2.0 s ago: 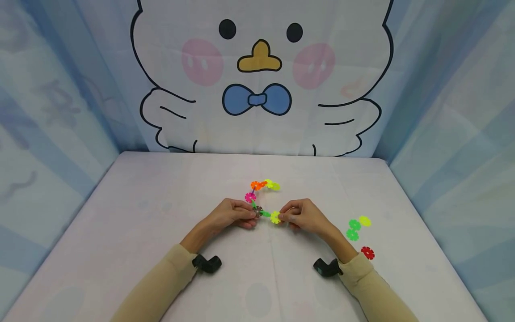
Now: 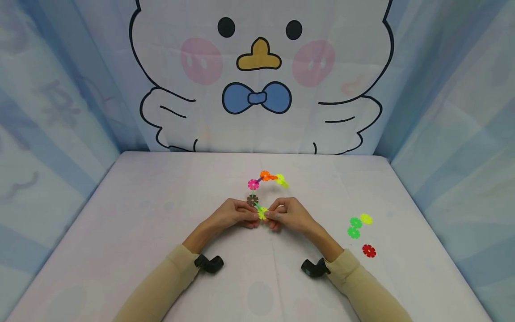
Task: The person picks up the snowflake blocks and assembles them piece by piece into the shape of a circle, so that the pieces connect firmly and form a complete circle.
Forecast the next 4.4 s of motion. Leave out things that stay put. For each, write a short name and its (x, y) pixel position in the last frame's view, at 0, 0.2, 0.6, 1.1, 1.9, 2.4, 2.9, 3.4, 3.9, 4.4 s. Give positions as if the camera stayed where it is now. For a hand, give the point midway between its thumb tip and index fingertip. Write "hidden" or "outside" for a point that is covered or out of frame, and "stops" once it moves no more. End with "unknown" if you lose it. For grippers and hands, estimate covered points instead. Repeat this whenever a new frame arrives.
yellow snowflake block: (366, 218) (366, 218) (366, 218) (366, 218) (366, 218) (367, 218) (367, 218) (368, 216) (357, 212) (335, 210)
right hand: (268, 215) (267, 216) (276, 216) (322, 207) (369, 215) (368, 219) (370, 218) (370, 215) (359, 211) (340, 212)

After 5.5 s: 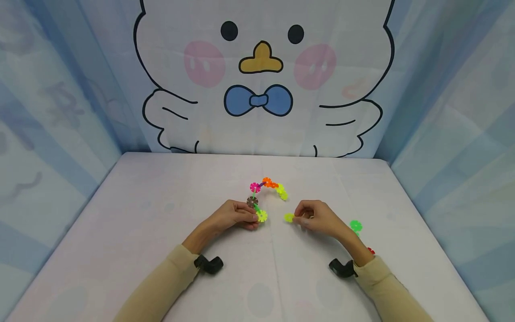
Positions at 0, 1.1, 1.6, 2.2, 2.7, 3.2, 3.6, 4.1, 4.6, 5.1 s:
yellow snowflake block: (290, 217) (271, 218) stops
right hand: (296, 219) (277, 222) (275, 222) (274, 222) (273, 223) (275, 221) (295, 217) (330, 212) (355, 218) (356, 225)

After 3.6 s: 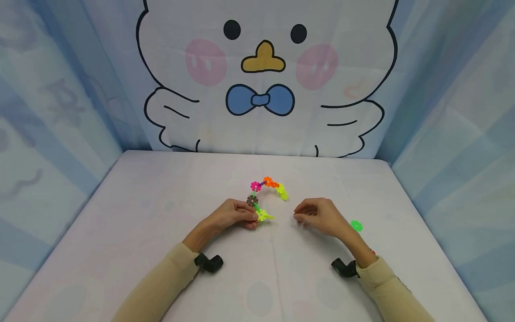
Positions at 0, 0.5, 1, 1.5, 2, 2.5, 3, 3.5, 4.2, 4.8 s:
green snowflake block: (356, 226) (356, 226) (356, 226) (357, 225) (358, 225) (358, 223) (341, 220) (322, 219) (295, 223) (280, 221)
right hand: (296, 216) (331, 212) (356, 218) (356, 225) (358, 224) (358, 220) (344, 217) (325, 217) (300, 222) (285, 220)

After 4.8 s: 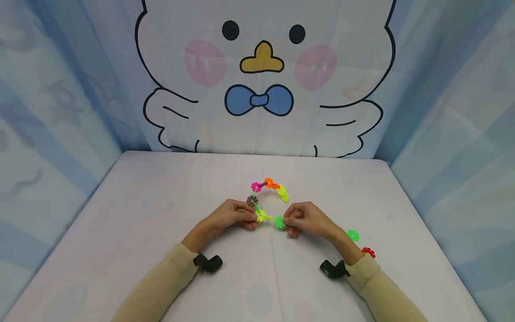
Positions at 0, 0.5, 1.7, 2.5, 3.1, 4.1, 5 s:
yellow snowflake block: (261, 216) hidden (260, 213) (255, 204) (251, 202) stops
yellow snowflake block: (269, 218) hidden (266, 218) (259, 211) (256, 209) stops
green snowflake block: (280, 222) (278, 222) (274, 222) (265, 218) (261, 216) stops
right hand: (285, 220) (283, 220) (279, 221) (270, 218) (267, 218) (324, 219) (353, 234)

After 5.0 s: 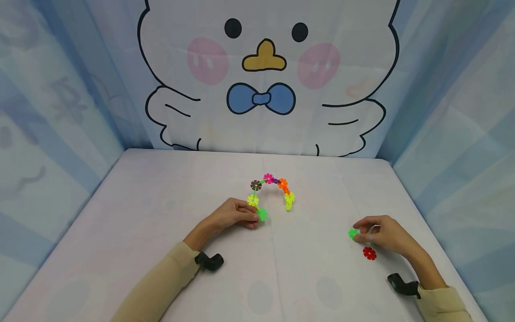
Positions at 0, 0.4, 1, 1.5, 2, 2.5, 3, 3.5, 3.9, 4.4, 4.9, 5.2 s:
green snowflake block: (354, 233) (354, 234) (355, 233) (338, 221) (311, 217) (285, 215) (273, 215) (271, 216) stops
right hand: (354, 233) (354, 234) (356, 232) (339, 221) (314, 217) (287, 216) (276, 216) (275, 219) (274, 219) (273, 219) (284, 221) (314, 225)

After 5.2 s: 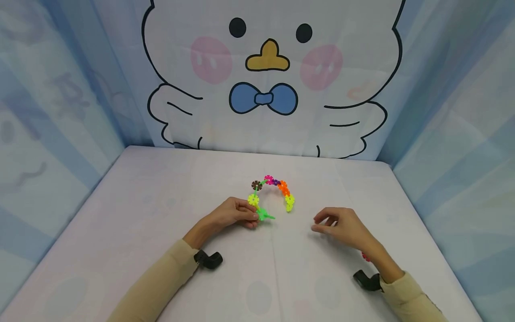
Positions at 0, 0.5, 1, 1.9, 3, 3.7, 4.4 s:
red snowflake block: (365, 257) (365, 257) (368, 254) (364, 251) (319, 226) (286, 220) (278, 220)
right hand: (314, 225) (357, 244) (367, 253) (362, 246) (319, 224) (289, 219) (281, 218)

